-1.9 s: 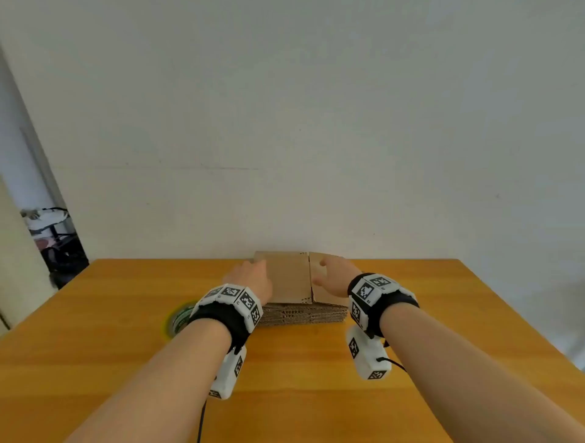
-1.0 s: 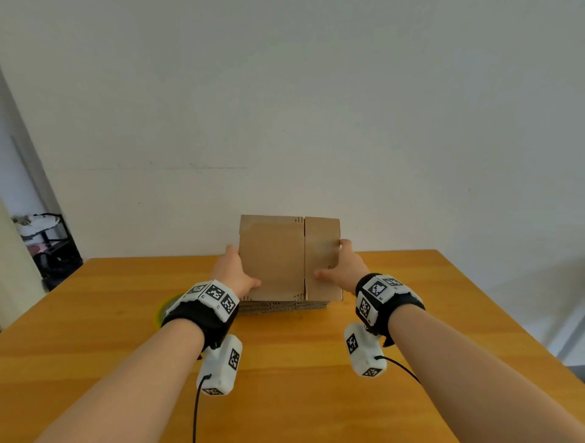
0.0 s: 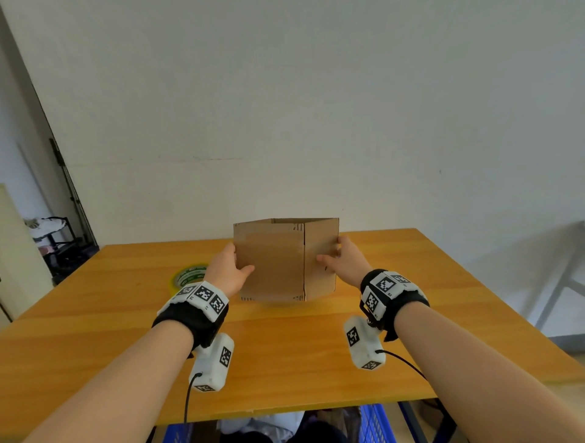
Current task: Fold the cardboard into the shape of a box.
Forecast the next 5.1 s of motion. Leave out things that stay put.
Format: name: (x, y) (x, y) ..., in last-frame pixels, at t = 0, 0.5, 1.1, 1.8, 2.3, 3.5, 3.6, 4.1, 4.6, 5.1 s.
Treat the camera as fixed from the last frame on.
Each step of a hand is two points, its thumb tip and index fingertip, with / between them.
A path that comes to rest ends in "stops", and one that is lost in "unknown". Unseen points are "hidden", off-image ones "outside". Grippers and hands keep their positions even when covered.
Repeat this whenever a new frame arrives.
left hand: (254, 266)/(241, 250) (240, 235)/(251, 252) (242, 238)/(246, 247) (258, 235)/(250, 243) (257, 233)/(257, 235) (266, 254)/(262, 235) (267, 253)/(264, 236) (271, 269)/(254, 246) (259, 262)/(249, 245) (257, 266)/(249, 259)
right hand: (317, 256)/(331, 241) (323, 269)/(320, 250) (321, 248)/(319, 233) (318, 235)/(310, 243) (316, 240)/(315, 233) (318, 257)/(314, 238) (319, 256)/(314, 239) (318, 251)/(310, 232) (307, 281)/(307, 232) (307, 271)/(312, 249)

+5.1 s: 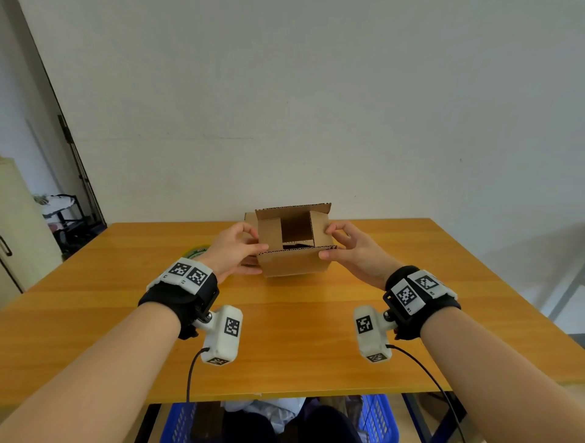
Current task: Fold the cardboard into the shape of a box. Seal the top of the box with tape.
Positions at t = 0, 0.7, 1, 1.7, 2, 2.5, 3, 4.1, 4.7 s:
brown cardboard box: (294, 242) (297, 246) (296, 248) (296, 254) (292, 258) stops
yellowish roll of packing tape: (200, 255) (200, 255) (200, 255) (200, 255) (200, 255) (200, 255) (200, 255) (231, 230) (262, 209)
left hand: (268, 249)/(260, 241) (277, 254)/(274, 239) (275, 254)/(263, 203) (269, 236)/(284, 225) (273, 229)/(282, 219) (278, 249)/(278, 225) (231, 276)/(235, 225) (226, 240)/(230, 228) (257, 209)/(264, 196)
right hand: (320, 256)/(326, 234) (323, 249)/(320, 238) (322, 251)/(331, 226) (325, 238)/(313, 227) (304, 253)/(307, 225) (296, 249)/(299, 224) (287, 246)/(282, 224) (288, 244)/(281, 224) (295, 229)/(294, 217)

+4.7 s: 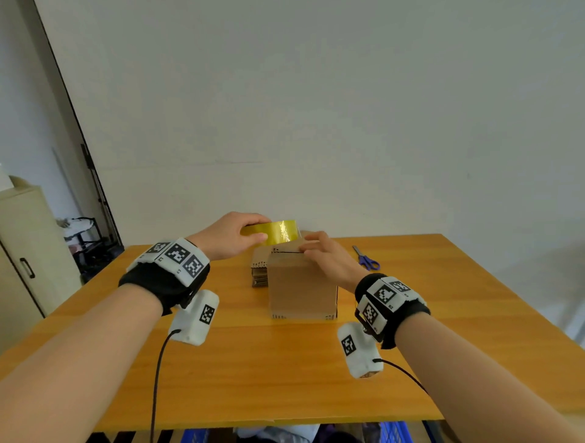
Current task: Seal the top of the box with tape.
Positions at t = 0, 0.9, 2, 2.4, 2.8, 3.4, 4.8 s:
yellowish roll of packing tape: (271, 232) (286, 241) (281, 250) stops
left hand: (266, 232)/(273, 219) (277, 241)/(288, 228) (284, 271)/(292, 255) (287, 268)/(295, 255) (288, 271)/(296, 260) stops
right hand: (304, 250)/(302, 238) (316, 236)/(310, 238) (312, 241)/(309, 235) (311, 240)/(302, 232) (314, 238)/(319, 230) (313, 236)/(316, 228) (315, 242)/(303, 234)

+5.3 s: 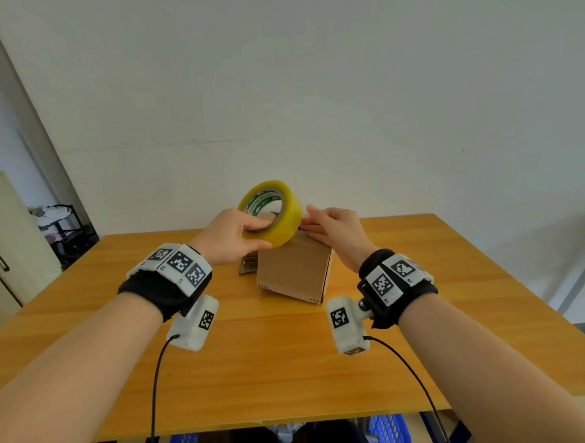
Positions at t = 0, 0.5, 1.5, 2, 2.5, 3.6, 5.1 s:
yellowish roll of packing tape: (271, 214) (282, 202) (281, 208) (282, 207) (275, 205) (267, 214) (281, 217)
left hand: (270, 244)/(275, 218) (277, 236)/(291, 212) (291, 240)/(291, 226) (291, 237)/(292, 220) (283, 230)/(285, 209) (270, 227)/(270, 205) (284, 223)/(287, 204)
right hand: (307, 207)/(305, 218) (304, 188)/(286, 209) (300, 208)/(289, 207) (302, 198)/(286, 199) (304, 201)/(303, 186) (302, 211)/(298, 203) (308, 214)/(308, 215)

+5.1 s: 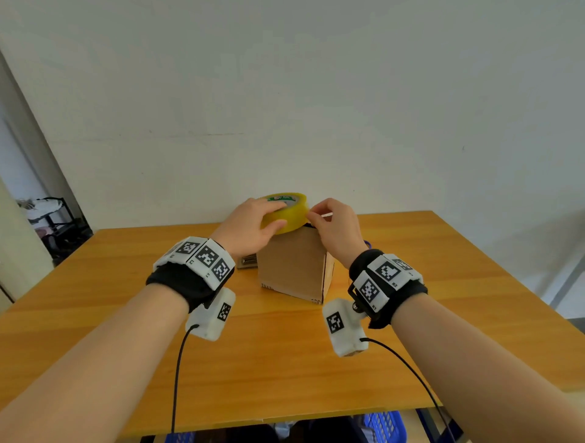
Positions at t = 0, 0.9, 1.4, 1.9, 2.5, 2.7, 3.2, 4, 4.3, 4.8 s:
brown cardboard box: (294, 262) (293, 259) (298, 258) (301, 259) (306, 259) (307, 258) (308, 258) (318, 257) stops
yellowish roll of packing tape: (282, 213) (278, 209) (272, 214) (280, 206) (292, 197) (289, 194) (285, 200) (298, 198) (294, 199) (304, 203)
left hand: (285, 219)/(288, 200) (279, 216)/(255, 197) (279, 233)/(274, 224) (281, 231)/(282, 218) (296, 252)/(291, 224) (293, 240)/(289, 218) (277, 210)/(278, 211) (289, 207)/(287, 214) (279, 193)/(274, 201) (290, 188)/(286, 215)
right hand: (309, 210)/(309, 211) (312, 209)/(310, 212) (307, 202)/(304, 206) (317, 204)/(312, 208) (331, 193)/(328, 195) (328, 201)/(322, 198) (321, 208)/(318, 210) (332, 216)/(325, 221) (344, 213)/(340, 213) (349, 209)/(342, 213)

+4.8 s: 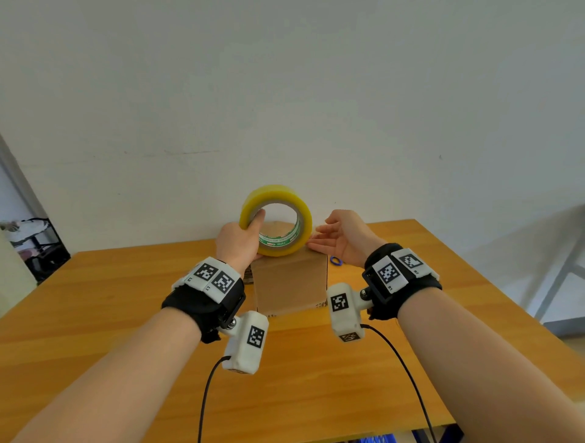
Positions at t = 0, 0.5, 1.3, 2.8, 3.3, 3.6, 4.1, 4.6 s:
brown cardboard box: (290, 276) (290, 275) (290, 276) (286, 276) (282, 275) (278, 273) stops
yellowish roll of packing tape: (276, 221) (270, 213) (280, 219) (275, 219) (239, 222) (218, 229) (202, 241) (202, 254)
left hand: (260, 207)/(258, 233) (255, 201)/(258, 223) (270, 204)/(256, 220) (254, 212)/(252, 220) (220, 213)/(215, 211) (196, 218)/(190, 214) (184, 231)/(176, 224) (185, 244)/(178, 238)
right hand: (322, 225)/(315, 229) (320, 228)/(319, 230) (330, 250)/(329, 248) (288, 280)/(290, 233) (285, 279)/(291, 227) stops

